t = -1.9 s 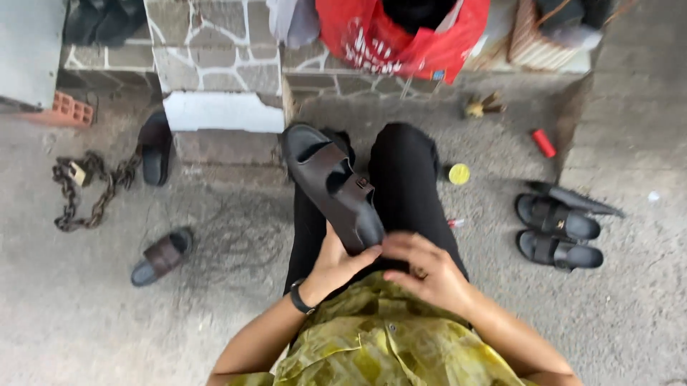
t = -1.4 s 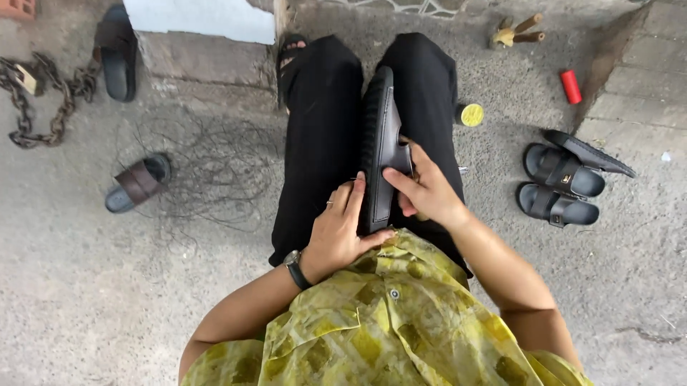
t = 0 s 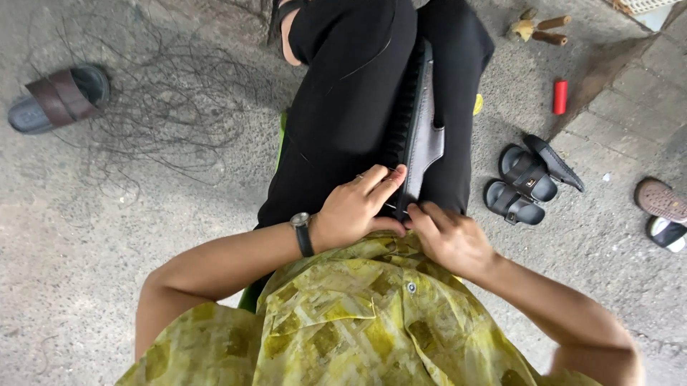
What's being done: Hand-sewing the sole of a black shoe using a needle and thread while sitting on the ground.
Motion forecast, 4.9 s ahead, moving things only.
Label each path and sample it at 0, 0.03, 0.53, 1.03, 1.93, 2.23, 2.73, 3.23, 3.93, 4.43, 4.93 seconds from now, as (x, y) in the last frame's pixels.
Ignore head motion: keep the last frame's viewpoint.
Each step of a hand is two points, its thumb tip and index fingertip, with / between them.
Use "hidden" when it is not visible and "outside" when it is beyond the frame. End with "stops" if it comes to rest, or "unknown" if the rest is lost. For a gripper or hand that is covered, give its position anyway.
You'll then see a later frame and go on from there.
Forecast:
wooden-handled sewing awl: (413, 216) (412, 214) hidden hidden hidden (420, 211) (421, 209) (409, 214) (415, 219) (417, 220) (448, 239)
black sewing thread: (370, 177) (369, 176) (391, 229) (400, 224) (441, 210) (391, 172) (390, 173) (386, 182) (381, 188) (377, 193) (427, 207)
left hand: (406, 234)/(405, 173) (405, 233)/(403, 174) (405, 285)/(407, 181) (391, 238)/(410, 239) (395, 225)/(394, 193) (403, 227)/(407, 170) (399, 220)/(405, 171) (396, 229)/(398, 186) (400, 229)/(394, 200) (390, 224)/(384, 200) (411, 230)/(417, 226)
right hand: (414, 225)/(407, 209) (411, 225)/(407, 209) (395, 255)/(411, 194) (408, 225)/(408, 214) (569, 218)/(574, 211) (437, 226)/(417, 209) (449, 220)/(418, 205) (408, 229)/(404, 211) (409, 227)/(406, 206) (412, 230)/(414, 213) (436, 250)/(435, 218)

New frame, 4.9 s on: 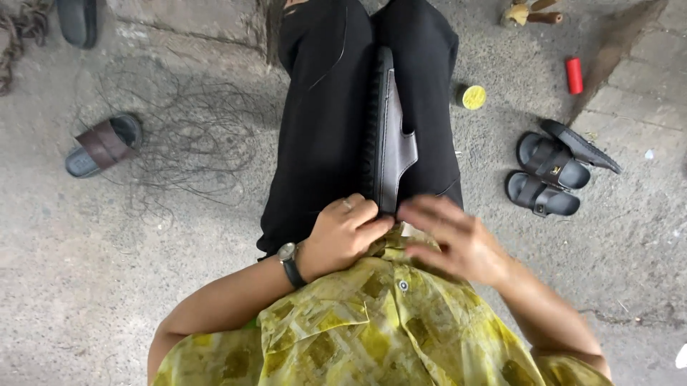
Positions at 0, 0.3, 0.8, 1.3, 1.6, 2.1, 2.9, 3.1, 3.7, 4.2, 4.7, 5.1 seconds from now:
wooden-handled sewing awl: (416, 233) (426, 235) (429, 210) (426, 225) (425, 233) (397, 203) (392, 210) (395, 208) (394, 206) (415, 206) (419, 218) hidden
black sewing thread: (400, 205) (435, 210) (392, 226) (360, 213) (361, 180) (352, 156) (365, 170) (368, 172) (371, 205) (300, 201) (310, 195) (412, 202)
left hand: (383, 228)/(391, 224) (399, 229)/(387, 225) (394, 241)/(385, 241) (367, 226)/(342, 215) (357, 188)/(371, 205) (350, 146)/(343, 117) (381, 226)/(378, 174) (382, 223)/(377, 177) (365, 218)/(365, 218) (390, 217)/(391, 195) (389, 212)/(396, 211) (379, 222)/(370, 230)
right hand: (409, 245)/(400, 214) (406, 246)/(402, 242) (407, 224)/(395, 208) (627, 233)/(616, 206) (415, 235)/(403, 227) (419, 209)/(392, 194) (394, 223)/(386, 203) (404, 221)/(389, 202) (394, 215)/(391, 198) (433, 210)/(399, 196) (437, 226)/(409, 220) (526, 188)/(514, 188)

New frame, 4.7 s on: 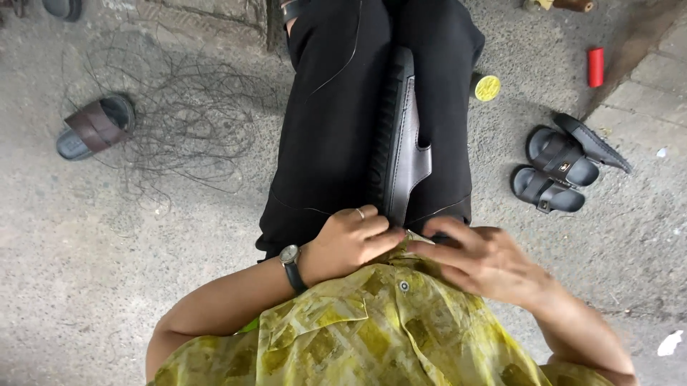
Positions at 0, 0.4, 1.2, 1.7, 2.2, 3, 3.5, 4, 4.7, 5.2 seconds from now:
wooden-handled sewing awl: (427, 239) hidden hidden (423, 235) (407, 216) (402, 220) hidden hidden (414, 208) (410, 209)
black sewing thread: (311, 210) (420, 222) (393, 193) (373, 171) (366, 179) (377, 221) (394, 219) (408, 217) (353, 160) (364, 173)
left hand: (395, 232)/(403, 231) (385, 245)/(374, 250) (369, 233)/(346, 212) (354, 92)/(376, 136) (386, 230)/(382, 172) (371, 235)/(376, 234) (394, 227)/(404, 206) (389, 242)/(379, 217) (349, 117)/(334, 121) (391, 223)/(385, 170)
right hand: (446, 248)/(417, 242) (544, 214)/(530, 210) (608, 193)/(621, 177) (416, 228)/(403, 219) (428, 226)/(401, 211) (397, 229)/(396, 214) (464, 227)/(429, 213) (647, 177)/(622, 180) (427, 221)/(409, 198) (429, 218)/(408, 205)

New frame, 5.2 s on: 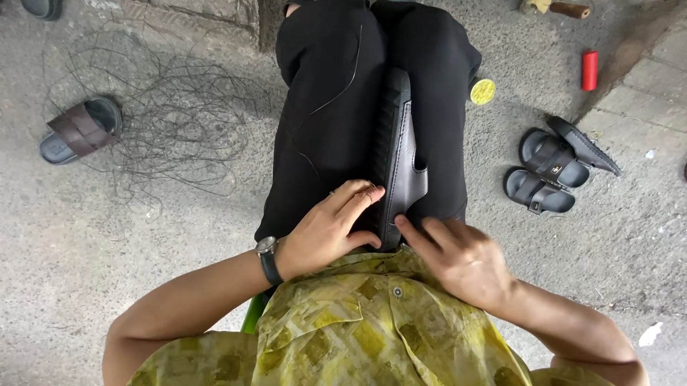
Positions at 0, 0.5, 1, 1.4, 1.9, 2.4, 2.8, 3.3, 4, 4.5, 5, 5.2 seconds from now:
wooden-handled sewing awl: (406, 227) (403, 228) (422, 254) (664, 180) (442, 250) (408, 220) (396, 219) (399, 218) (425, 237) (443, 251) (407, 208) (407, 211)
black sewing thread: (360, 193) (374, 223) (309, 217) (395, 232) (381, 206) (366, 188) (366, 186) (367, 208) (307, 203) (389, 201) (372, 192) (366, 177)
left hand: (387, 243)/(381, 191) (369, 238)/(377, 233) (393, 243)/(401, 237) (389, 251)/(376, 238) (378, 166)/(404, 188) (384, 233)/(386, 179) (389, 237)/(389, 178) (377, 224)/(372, 205) (391, 244)/(380, 240) (386, 210)/(403, 220) (365, 162)/(363, 134) (382, 227)/(389, 161)
right hand: (424, 237)/(403, 223) (400, 241)/(400, 223) (441, 260)/(420, 241) (636, 202)/(614, 211) (424, 247)/(411, 238) (429, 234)/(404, 216) (405, 224)/(395, 211) (402, 231)/(398, 212) (512, 254)/(501, 235) (431, 246)/(416, 229) (431, 222)/(406, 204) (430, 221)/(402, 204)

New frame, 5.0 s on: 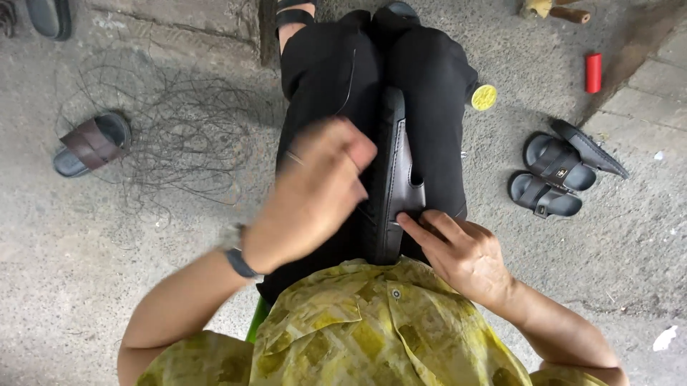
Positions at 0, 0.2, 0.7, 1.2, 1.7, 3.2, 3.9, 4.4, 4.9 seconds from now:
wooden-handled sewing awl: (404, 224) (404, 227) (395, 236) (397, 234) (420, 242) (409, 229) (402, 225) (410, 231) (420, 236)
black sewing thread: (367, 212) (362, 195) (368, 210) (366, 222) (310, 222) (367, 211) (359, 216) (316, 210) (396, 238)
left hand: (360, 182)/(356, 157) (380, 243)/(384, 181) (382, 256)/(384, 201) (371, 236)/(369, 219) (390, 249)/(392, 248) (350, 171)/(352, 149) (378, 242)/(366, 230) (396, 230)/(402, 208) (399, 244)/(390, 249)
right hand: (428, 238)/(402, 221) (427, 236)/(399, 221) (404, 247)/(391, 233) (400, 247)/(392, 230) (426, 255)/(425, 240) (433, 242)/(409, 223) (401, 234)/(402, 217) (452, 240)/(421, 221) (430, 246)/(421, 244)

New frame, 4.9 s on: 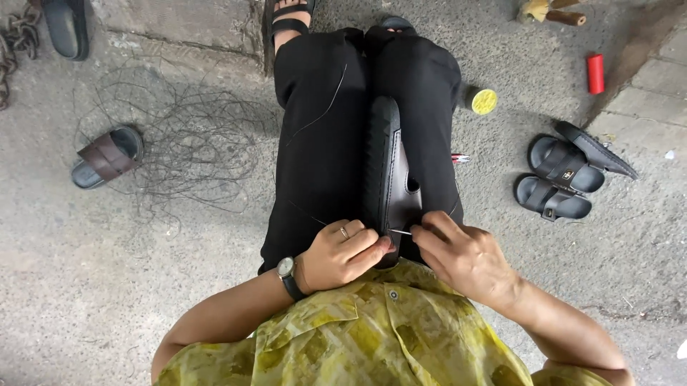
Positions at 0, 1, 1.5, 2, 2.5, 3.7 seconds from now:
wooden-handled sewing awl: (412, 234) (412, 231) (462, 207) (424, 238) (400, 213) (396, 214)
black sewing thread: (389, 236) (388, 231) (404, 214) (360, 177) (355, 180) (361, 198)
left hand: (390, 241)/(382, 246) (391, 248)/(380, 248) (367, 239)/(353, 239) (332, 108)/(340, 148) (380, 237)/(376, 157) (369, 223)/(365, 206)
right hand: (423, 243)/(414, 241) (425, 242)/(415, 236) (485, 221)/(485, 185) (422, 232)/(407, 217) (422, 226)/(397, 209) (395, 227)/(396, 206)

